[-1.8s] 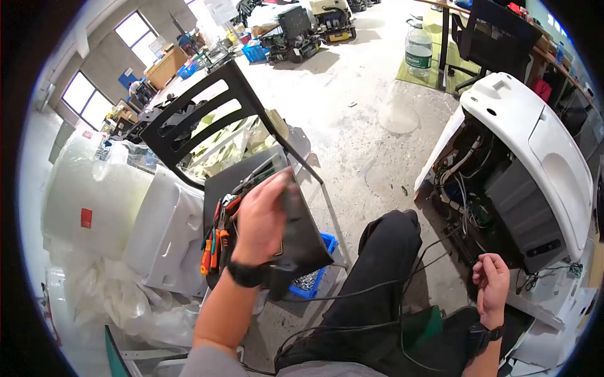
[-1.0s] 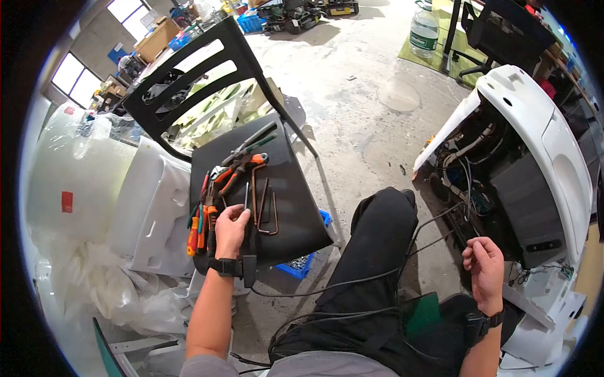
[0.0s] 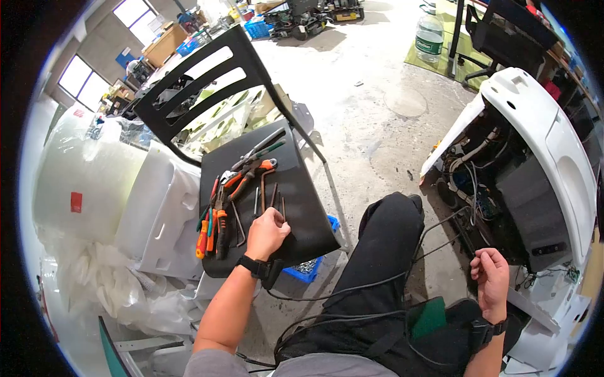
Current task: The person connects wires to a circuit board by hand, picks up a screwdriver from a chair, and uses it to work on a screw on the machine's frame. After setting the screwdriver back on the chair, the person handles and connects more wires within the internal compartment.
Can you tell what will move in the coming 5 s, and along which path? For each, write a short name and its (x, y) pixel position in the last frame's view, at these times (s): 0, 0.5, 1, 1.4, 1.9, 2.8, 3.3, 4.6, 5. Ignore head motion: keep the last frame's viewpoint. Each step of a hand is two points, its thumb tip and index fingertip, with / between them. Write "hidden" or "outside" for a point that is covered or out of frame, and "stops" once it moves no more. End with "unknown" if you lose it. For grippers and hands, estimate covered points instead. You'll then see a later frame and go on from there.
long thin hex key: (485, 242) hidden hidden hidden (503, 268) (500, 264) (503, 259) (502, 278) (505, 278)
left hand: (287, 224)/(280, 222) (277, 222)/(273, 218) (295, 202)/(296, 199) (383, 191)/(382, 196) (498, 260)/(498, 259) (501, 258)/(509, 248) (494, 261)/(494, 256) (514, 275)/(510, 273) (513, 277)/(509, 275)
right hand: (485, 252)/(479, 252) (487, 259)/(478, 258) (486, 262)/(477, 262) (482, 267)/(474, 267) (509, 274)/(504, 267) (498, 276)/(491, 275) (515, 275)/(508, 271) (500, 285)/(498, 285) (503, 286)/(499, 286)

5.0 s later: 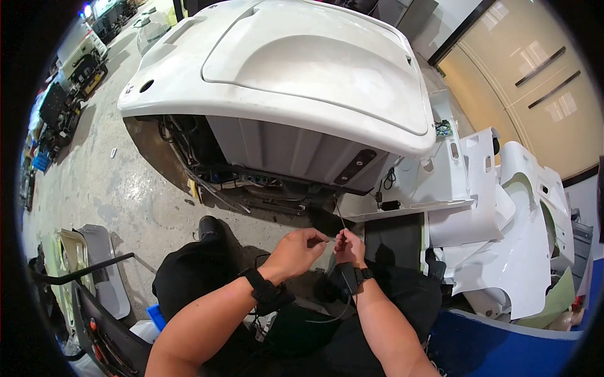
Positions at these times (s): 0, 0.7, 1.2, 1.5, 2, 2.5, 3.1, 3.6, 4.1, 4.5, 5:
long thin hex key: (342, 220) (343, 219) (342, 218) (343, 216) (345, 214) (348, 215) (351, 216) (349, 217) (353, 217) (354, 219) (352, 210)
left hand: (324, 245)/(322, 241) (323, 246)/(322, 242) (324, 247)/(322, 242) (322, 247)/(321, 243) (333, 244)/(331, 238) (343, 206)/(342, 210) (344, 204)/(343, 207) (343, 205)/(343, 209) (349, 209)/(348, 213) (339, 213)/(337, 218) (319, 208)/(319, 206)
right hand: (347, 229)/(342, 233) (349, 226)/(345, 231) (348, 228)/(344, 232) (349, 225)/(345, 229) (353, 221)/(347, 223) (357, 220)/(351, 223) (358, 219)/(351, 223) (352, 222)/(345, 226) (361, 225)/(356, 220) (376, 220)/(369, 214) (345, 212)/(337, 215)

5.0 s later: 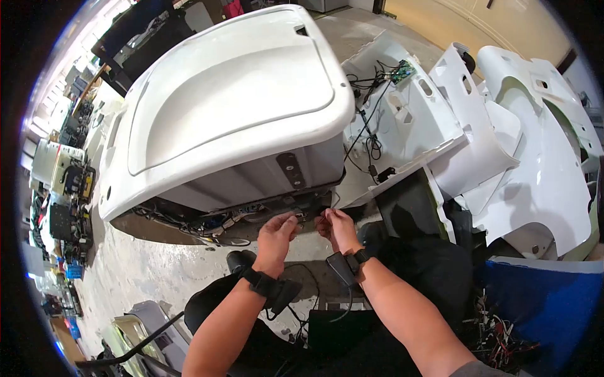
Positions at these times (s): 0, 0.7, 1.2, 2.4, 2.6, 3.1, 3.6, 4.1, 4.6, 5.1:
long thin hex key: (335, 203) (317, 208) (317, 207) (316, 206) (316, 208) (315, 209) (314, 211) (321, 213) (320, 210) (325, 209)
left hand: (293, 219)/(295, 216) (283, 229)/(287, 226) unknown
right hand: (329, 208)/(323, 214) (313, 209)/(308, 215) (313, 210)/(308, 217) (309, 208)/(303, 216) (307, 211)/(303, 221) (308, 209)/(305, 220) (305, 211)/(306, 228) (311, 218)/(311, 226) (311, 215)/(313, 227) (320, 208)/(317, 212)

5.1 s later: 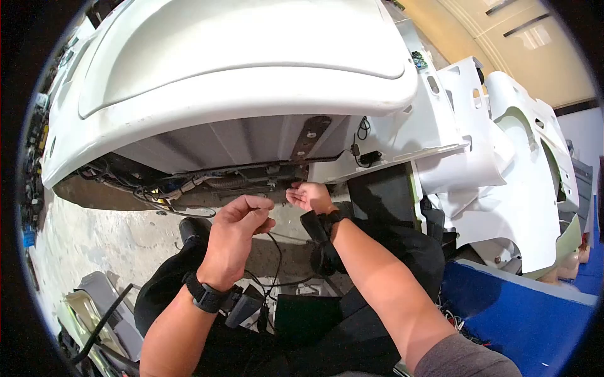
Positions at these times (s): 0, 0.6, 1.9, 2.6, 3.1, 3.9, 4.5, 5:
long thin hex key: (302, 184) (306, 169) (310, 168) (319, 175) (317, 185) (323, 190) (323, 187) (319, 181)
left hand: (263, 209)/(270, 207) (262, 207)/(268, 205) (272, 205)/(279, 204) (292, 196)/(297, 194) (321, 188)/(320, 192) (319, 181)/(319, 186) (316, 180)/(317, 183) (322, 179)/(323, 184)
right hand: (297, 182)/(292, 186) (306, 176)/(304, 176) (317, 162)/(315, 164) (327, 186)/(320, 187) (330, 196)/(326, 201) (332, 194)/(326, 200) (332, 192)/(325, 198) (335, 191)/(326, 204)

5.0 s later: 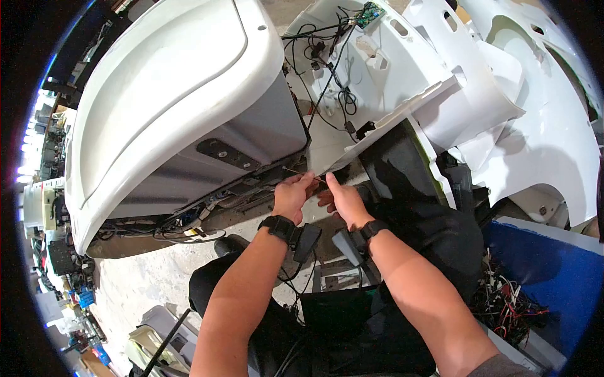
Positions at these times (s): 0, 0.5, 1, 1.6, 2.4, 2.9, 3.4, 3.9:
right hand: (325, 181)/(321, 196) (324, 178)/(326, 186) (329, 173)/(323, 186) (328, 179)/(324, 190) (330, 172)/(326, 181) (325, 180)/(329, 182) (324, 178)/(323, 191) (325, 176)/(320, 191)

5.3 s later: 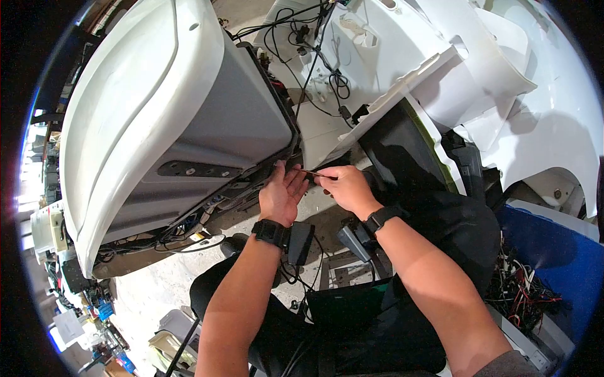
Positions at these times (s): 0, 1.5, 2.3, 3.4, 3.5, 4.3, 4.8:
long thin hex key: (306, 172) (228, 307) (218, 356) (209, 301) (212, 300) (228, 298) (265, 290)
small silver screw: hidden (200, 308) (196, 361) outside hidden hidden hidden
left hand: (280, 163)/(288, 163) (195, 311)/(202, 306) (197, 368)/(196, 352) outside outside (280, 376)/(280, 376) outside
right hand: (319, 179)/(318, 175) (254, 310)/(254, 302) (245, 354)/(245, 347) (233, 308)/(237, 306) (234, 306)/(238, 304) (249, 304)/(251, 299) (271, 289)/(282, 288)

